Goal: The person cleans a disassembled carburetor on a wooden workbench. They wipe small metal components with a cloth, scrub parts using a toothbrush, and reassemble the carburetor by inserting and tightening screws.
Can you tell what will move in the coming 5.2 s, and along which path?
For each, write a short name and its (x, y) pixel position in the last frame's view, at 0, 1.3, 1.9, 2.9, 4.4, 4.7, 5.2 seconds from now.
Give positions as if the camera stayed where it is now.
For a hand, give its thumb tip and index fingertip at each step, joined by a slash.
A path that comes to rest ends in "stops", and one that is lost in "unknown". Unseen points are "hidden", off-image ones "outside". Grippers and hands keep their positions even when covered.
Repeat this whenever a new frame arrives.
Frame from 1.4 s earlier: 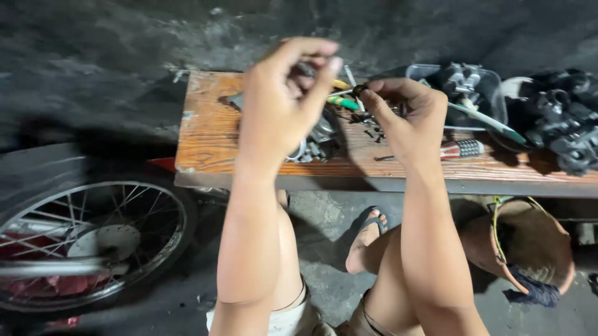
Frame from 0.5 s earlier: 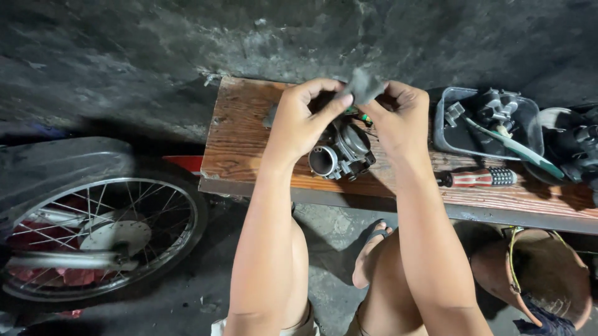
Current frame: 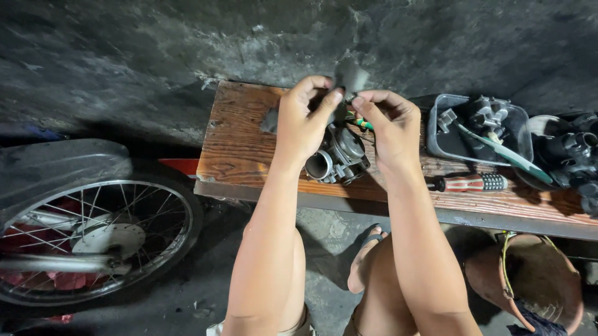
gray cloth: (348, 79) (350, 89) (353, 87) (356, 95) (350, 96) stops
left hand: (340, 91)/(336, 88) (347, 98)/(345, 90) (347, 95)/(349, 92) (350, 99)/(350, 92) (349, 97)/(350, 94) (347, 98)/(346, 98) (344, 97)/(345, 98)

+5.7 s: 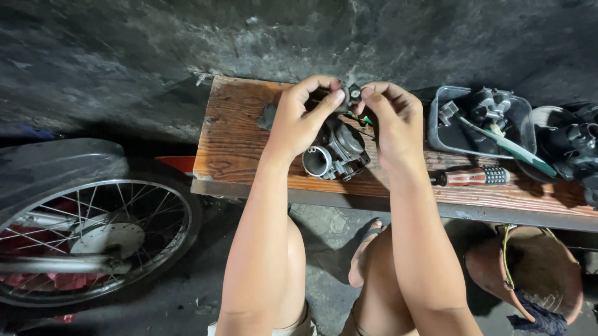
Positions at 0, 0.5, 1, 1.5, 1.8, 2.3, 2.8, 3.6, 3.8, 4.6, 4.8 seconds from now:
left hand: (343, 92)/(342, 91) (347, 96)/(344, 89) (341, 89)/(345, 86) (336, 86)/(342, 89) (336, 86)/(339, 84) (338, 96)/(343, 88) (339, 92)/(345, 87) (353, 100)/(352, 93) (343, 90)/(345, 89) (334, 88)/(338, 90) (337, 93)/(340, 96)
right hand: (363, 89)/(355, 93) (356, 94)/(353, 95) (358, 90)/(353, 94) (346, 94)/(349, 88) (350, 96)/(355, 82) (354, 97)/(365, 83) (352, 100)/(371, 73) (354, 98)/(363, 92) (350, 98)/(361, 90) (349, 102)/(350, 103) (346, 101)/(346, 100)

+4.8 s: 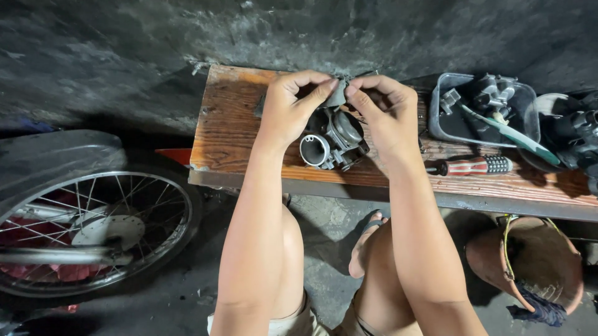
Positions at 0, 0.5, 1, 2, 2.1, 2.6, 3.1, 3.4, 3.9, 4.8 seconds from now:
gray cloth: (336, 93) (306, 85) (283, 131) stops
small round black component: (355, 84) (377, 94) (374, 151) (377, 165) (375, 165) (379, 165) (365, 167) (358, 169) stops
silver carburetor body: (332, 139) (332, 139) (332, 139) (351, 158) (351, 160) (353, 160) (352, 161) (351, 162) (350, 162) (350, 156)
left hand: (335, 80)/(339, 83) (307, 84)/(301, 59) (349, 184)/(332, 115) (358, 161)/(362, 140) (354, 162)/(362, 140) (352, 161)/(359, 141) (353, 161)/(360, 141) (353, 160)/(363, 139) (353, 162)/(362, 140) (355, 174)/(354, 145)
right hand: (344, 88)/(345, 87) (384, 92)/(386, 102) (381, 152)/(388, 157) (382, 168)/(387, 168) (379, 166)/(386, 167) (383, 169)/(389, 169) (370, 167)/(370, 170) (369, 169)/(363, 171) (372, 171)/(366, 168) (364, 164)/(386, 156)

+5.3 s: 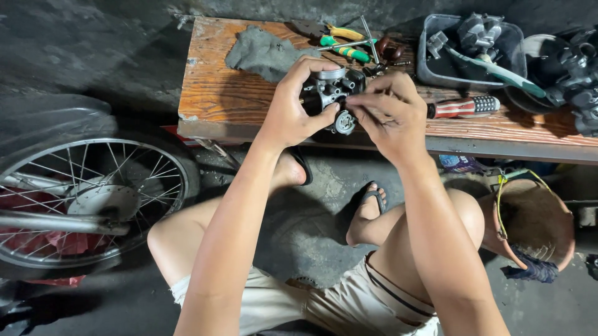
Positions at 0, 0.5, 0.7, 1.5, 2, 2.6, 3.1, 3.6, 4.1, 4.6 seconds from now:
small round black component: (343, 101) (363, 95) (367, 96) (343, 101) (344, 102) (342, 101) (340, 103) hidden hidden hidden
silver carburetor body: (335, 97) (334, 98) (336, 96) (335, 97) (337, 98) (335, 97) (334, 96) (319, 88) (323, 82) (355, 84)
left hand: (339, 103)/(336, 71) (332, 101)/(336, 69) (333, 103)/(338, 68) (334, 101)/(340, 68) (334, 102)/(340, 67) (334, 102)/(336, 70) (334, 101)/(329, 75) (323, 89)/(315, 66) (327, 86)/(321, 58) (325, 60)/(303, 28)
right hand: (349, 102)/(351, 98) (368, 91)/(369, 91) (372, 101)/(378, 98) (355, 98)/(348, 106) (352, 102)/(350, 100) (345, 100)/(356, 93) (345, 101)/(372, 87) (362, 103)/(368, 113) (381, 102)/(383, 114) (527, 54)/(523, 54)

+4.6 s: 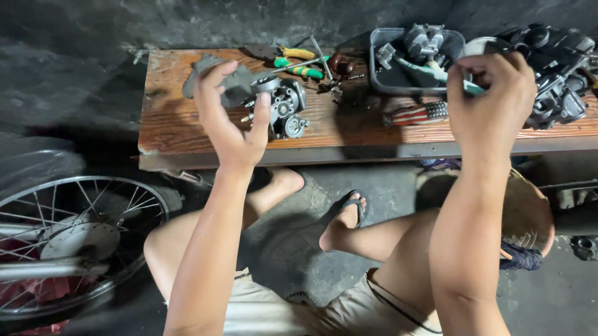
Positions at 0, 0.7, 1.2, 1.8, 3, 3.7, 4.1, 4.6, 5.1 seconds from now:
green and white toothbrush: (439, 76) (427, 72) (440, 74) (442, 76) (407, 80) (437, 76) (429, 63) (407, 76) (413, 65)
small silver metal cover: hidden (333, 83) (348, 75) (372, 57) (374, 58) (410, 47) (402, 58) (382, 58) (386, 55)
left hand: (262, 94)/(236, 67) (326, 101)/(342, 85) (348, 84)/(352, 71) (368, 67)/(370, 53) (370, 67)/(374, 54) (419, 60)/(410, 42) (411, 67)/(403, 48) (389, 65)/(379, 55) (391, 61)/(378, 47)
right hand: (460, 65)/(457, 65) (452, 77)/(442, 70) (452, 85)/(452, 71) (455, 93)/(454, 83) (419, 99)/(423, 91) (446, 89)/(449, 84) (439, 84)/(439, 72) (414, 89)/(417, 82) (416, 86)/(421, 74)

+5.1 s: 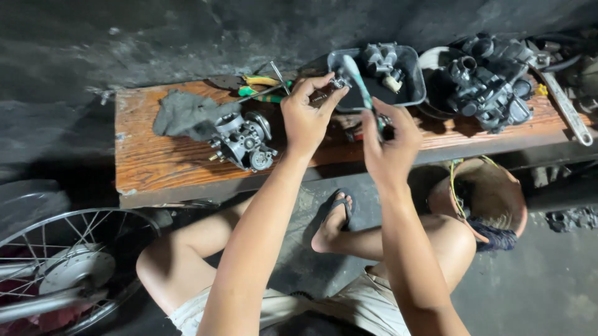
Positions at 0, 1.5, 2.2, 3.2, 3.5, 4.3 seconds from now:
green and white toothbrush: (363, 91) (376, 85) (380, 85) (368, 102) (370, 100) (378, 101)
right hand: (368, 111)/(371, 101) (385, 95)/(382, 85) (388, 95)/(388, 88) (378, 108)/(378, 102) (378, 105)/(380, 100) (390, 109)/(395, 107)

